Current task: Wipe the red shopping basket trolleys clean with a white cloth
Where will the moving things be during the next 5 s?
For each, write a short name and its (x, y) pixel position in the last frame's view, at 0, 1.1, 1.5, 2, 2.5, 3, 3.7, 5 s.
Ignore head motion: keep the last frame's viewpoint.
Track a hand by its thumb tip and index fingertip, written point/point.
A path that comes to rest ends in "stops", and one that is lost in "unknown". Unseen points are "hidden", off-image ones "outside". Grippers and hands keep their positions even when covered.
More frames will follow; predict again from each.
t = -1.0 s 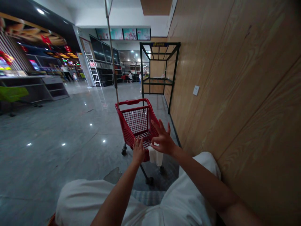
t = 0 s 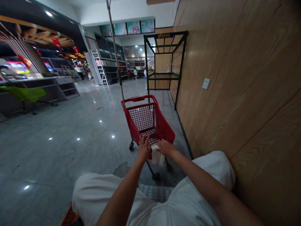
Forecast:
white cloth: (158, 155) (158, 156) (157, 155) (164, 147) (168, 148) (164, 156) (169, 157) (173, 151)
right hand: (157, 150)/(155, 145) (155, 149)/(155, 147) (154, 148)/(155, 146) (159, 148)/(160, 144) (168, 144)/(166, 142) (163, 147)/(160, 146) (166, 144)/(169, 146) (170, 143)/(169, 143)

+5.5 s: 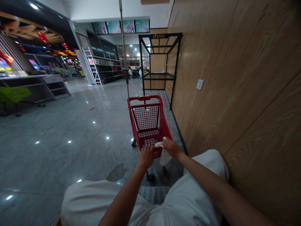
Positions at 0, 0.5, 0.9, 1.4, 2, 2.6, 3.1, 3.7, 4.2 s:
red shopping basket trolley: (149, 127) (149, 128) (150, 127) (151, 127) (149, 126) (151, 127) (152, 128) (155, 127) (158, 130)
white cloth: (164, 154) (157, 148) (161, 147) (165, 143) (154, 142) (156, 129) (161, 135) (157, 139) (157, 142)
left hand: (156, 152)/(155, 147) (155, 152)/(154, 148) (156, 153)/(153, 147) (154, 156)/(152, 147) (144, 142)/(144, 139) (148, 150)/(144, 146) (143, 158)/(140, 148) (143, 148)/(143, 137) (146, 148)/(142, 138)
right hand: (163, 147)/(160, 146) (157, 149)/(153, 146) (162, 147)/(157, 144) (171, 145)/(164, 145) (154, 141)/(149, 139) (157, 134)/(153, 132) (163, 131)/(157, 130) (159, 132)/(155, 131) (157, 136)/(156, 131)

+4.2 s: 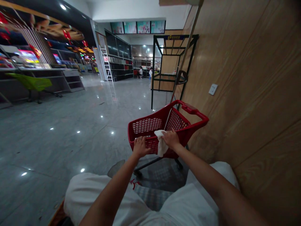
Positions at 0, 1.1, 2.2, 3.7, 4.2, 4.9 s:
red shopping basket trolley: (164, 131) (164, 131) (162, 121) (166, 116) (167, 116) (169, 116)
white cloth: (161, 143) (163, 149) (153, 143) (150, 136) (154, 137) (161, 141)
left hand: (150, 148)/(147, 137) (164, 138)/(163, 136) (153, 135)/(154, 134) (153, 129)/(152, 131) (156, 129)/(154, 131) (165, 130)/(162, 133)
right hand: (162, 137)/(162, 132) (167, 134)/(169, 136) (168, 131)/(165, 125) (167, 130)/(164, 130) (168, 131)/(167, 133) (171, 131)/(169, 133)

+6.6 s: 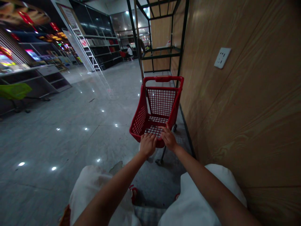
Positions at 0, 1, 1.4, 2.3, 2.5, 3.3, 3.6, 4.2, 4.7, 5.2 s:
red shopping basket trolley: (157, 114) (153, 116) (147, 119) (135, 121) (131, 122) (126, 125) (125, 123) (126, 123) stops
white cloth: (151, 154) (150, 148) (146, 147) (132, 140) (152, 148) (144, 145) (137, 150) (127, 148) (125, 143) (143, 145)
left hand: (156, 138)/(155, 139) (153, 142)/(152, 141) (146, 147)/(148, 145) (137, 129)/(135, 131) (155, 135)/(152, 137) (143, 135)/(141, 136) (143, 133)/(142, 135) (137, 131)/(137, 133) (130, 130)/(128, 132) (143, 134)/(142, 134)
right hand: (161, 135)/(159, 138) (166, 132)/(164, 136) (161, 140)/(160, 144) (163, 136)/(163, 140) (160, 137)/(160, 138) (160, 135)/(160, 136) (157, 135)/(158, 136) (157, 135)/(159, 136) (159, 135)/(161, 137) (160, 136)/(162, 137)

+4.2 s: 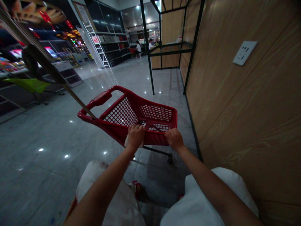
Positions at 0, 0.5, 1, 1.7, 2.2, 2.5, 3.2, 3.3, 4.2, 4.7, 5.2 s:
white cloth: (134, 144) (133, 139) (150, 142) (145, 140) (140, 139) (141, 140) (151, 145) (159, 145) (141, 139) (165, 147) (143, 144)
left hand: (145, 128)/(144, 130) (138, 126)/(136, 128) (151, 131)/(149, 132) (143, 130)/(144, 129) (155, 131)/(154, 129) (139, 130)/(140, 128) (165, 134)/(165, 132) (160, 134)/(160, 132) (143, 130)/(143, 129) (167, 133)/(166, 133) (157, 130)/(156, 132)

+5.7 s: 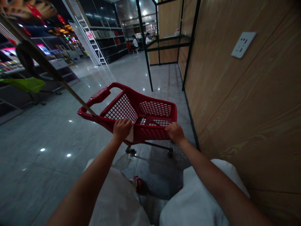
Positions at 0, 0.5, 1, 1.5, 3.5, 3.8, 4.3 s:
white cloth: (130, 134) (137, 133) (144, 133) (149, 127) (125, 122) (150, 122) (128, 122)
left hand: (134, 124)/(133, 125) (138, 119)/(137, 122) (144, 123)/(145, 121) (149, 123)/(150, 119) (128, 119)/(123, 119) (147, 124)/(147, 119) (125, 125)/(125, 123)
right hand: (166, 128)/(166, 129) (157, 124)/(155, 123) (152, 122)/(153, 122) (153, 122)/(152, 122) (154, 123)/(153, 123) stops

